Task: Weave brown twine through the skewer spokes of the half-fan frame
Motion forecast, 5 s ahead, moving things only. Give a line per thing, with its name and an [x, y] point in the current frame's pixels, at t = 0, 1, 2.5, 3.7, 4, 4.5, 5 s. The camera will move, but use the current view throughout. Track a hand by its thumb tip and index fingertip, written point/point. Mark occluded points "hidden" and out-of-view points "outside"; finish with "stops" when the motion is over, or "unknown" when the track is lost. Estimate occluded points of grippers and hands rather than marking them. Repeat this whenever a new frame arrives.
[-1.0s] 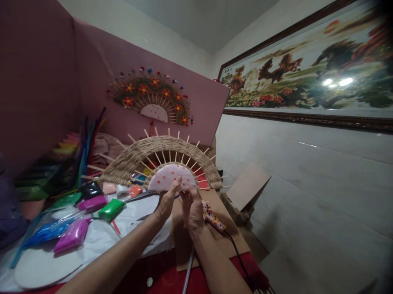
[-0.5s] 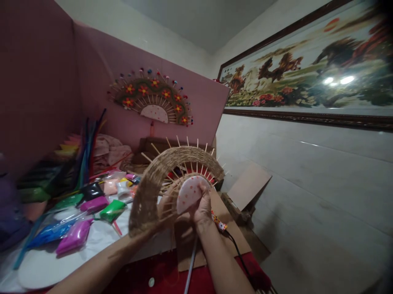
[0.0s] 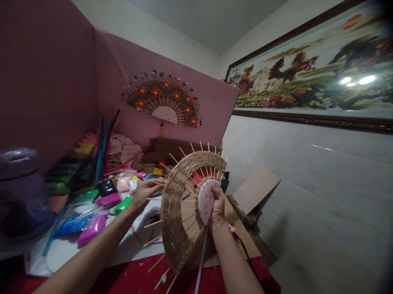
twine-woven half-fan frame with skewer spokes: [190, 200] [189, 198] [190, 194] [192, 193] [193, 193] [194, 191] [197, 187]
brown twine strand: [158, 185] [157, 177] [157, 176] [162, 181] [159, 176] [159, 179] [164, 183]
left hand: [166, 185]/[165, 184] [153, 178]/[152, 179] [154, 175]/[157, 180] [162, 181]/[163, 184] [155, 174]/[164, 181] [152, 172]/[163, 181] [164, 181]/[164, 187]

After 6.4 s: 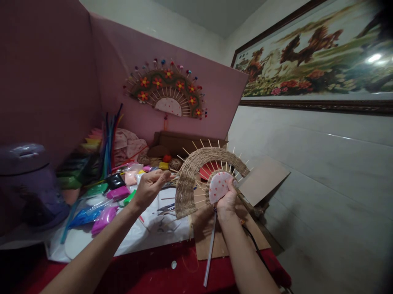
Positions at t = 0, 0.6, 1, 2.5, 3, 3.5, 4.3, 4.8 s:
twine-woven half-fan frame with skewer spokes: [208, 176] [210, 175] [211, 174] [219, 172] [219, 172] [222, 171] [227, 169] [224, 167]
brown twine strand: [172, 175] [170, 178] [175, 177] [175, 178] [176, 183] [179, 184] stops
left hand: [170, 173]/[173, 182] [160, 167]/[175, 181] [175, 176]/[176, 186] [171, 176]/[178, 186] [163, 172]/[184, 188] [176, 176]/[184, 189] [178, 188]/[180, 191] [179, 187]/[180, 187]

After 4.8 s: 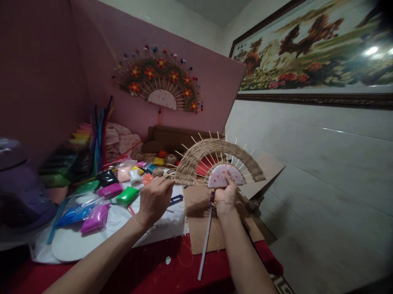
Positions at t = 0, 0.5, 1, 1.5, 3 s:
brown twine strand: [173, 181] [173, 182] [174, 182] [172, 186] [161, 178]
left hand: [173, 183]/[174, 184] [173, 183]/[174, 184] [174, 186]/[178, 183] [173, 185]/[177, 182] [158, 177]/[157, 179]

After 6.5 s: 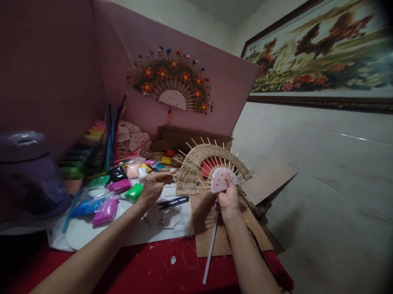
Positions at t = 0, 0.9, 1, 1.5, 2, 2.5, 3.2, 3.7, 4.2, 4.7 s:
twine-woven half-fan frame with skewer spokes: [212, 169] [206, 173] [206, 173] [203, 175] [201, 177] [198, 183] [198, 186] [200, 187] [197, 195] [195, 199]
brown twine strand: [173, 177] [169, 180] [169, 180] [169, 176] [170, 175] [166, 172] [168, 172] [170, 176] [166, 174] [162, 171]
left hand: [172, 178]/[174, 174] [165, 172]/[166, 175] [165, 172]/[166, 175] [170, 173]/[169, 174] [171, 176]/[172, 175] [164, 171]/[165, 173] [170, 175]/[168, 174] [173, 179]/[173, 176] [165, 173]/[161, 175] [164, 173]/[161, 174]

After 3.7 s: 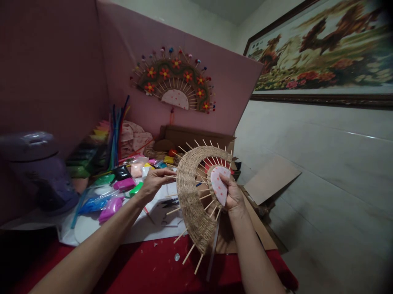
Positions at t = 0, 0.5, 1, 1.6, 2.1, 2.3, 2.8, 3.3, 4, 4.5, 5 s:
twine-woven half-fan frame with skewer spokes: [203, 186] [200, 194] [198, 198] [197, 198] [195, 203] [195, 204] [194, 210] [194, 210] [194, 212] [193, 215] [190, 220]
brown twine strand: [173, 175] [169, 173] [166, 170] [167, 172] [163, 169] [162, 169] [159, 176] [162, 175] [157, 169] [154, 166] [153, 172]
left hand: [176, 177]/[176, 175] [168, 172]/[164, 173] [167, 172]/[165, 172] [173, 175]/[171, 174] [162, 167]/[161, 169] [162, 167]/[159, 169] [160, 176]/[154, 178] [165, 176]/[159, 178] [159, 167]/[158, 169] [159, 167]/[151, 167] [154, 172]/[146, 172]
right hand: [218, 175]/[220, 171] [213, 180]/[213, 177] [212, 182]/[211, 177] [212, 182]/[212, 177] [210, 185]/[209, 179] [208, 186]/[206, 182] [207, 191]/[199, 186] [207, 191]/[201, 187] [206, 192]/[198, 191] [203, 195]/[196, 195] [203, 202]/[195, 200]

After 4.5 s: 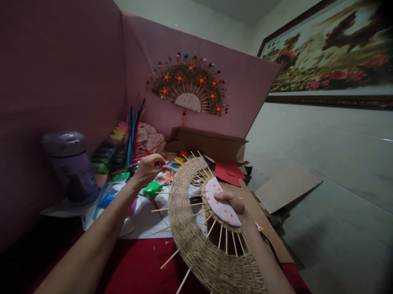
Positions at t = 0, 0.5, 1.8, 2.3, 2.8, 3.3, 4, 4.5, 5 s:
twine-woven half-fan frame with skewer spokes: [203, 216] [201, 221] [200, 201] [200, 154] [269, 123] outside [225, 146] [196, 151] [182, 170]
brown twine strand: [168, 166] [167, 171] hidden hidden [192, 166] [209, 155] [209, 177] [209, 205] hidden
left hand: [172, 167]/[165, 167] [168, 171]/[160, 171] [184, 181]/[185, 181] unknown
right hand: [214, 198]/[207, 197] [214, 204]/[206, 202] [218, 186]/[213, 182] [223, 154]/[216, 151] [301, 130]/[296, 125] outside [233, 158]/[222, 153] [182, 175]/[185, 166] [223, 196]/[221, 191]

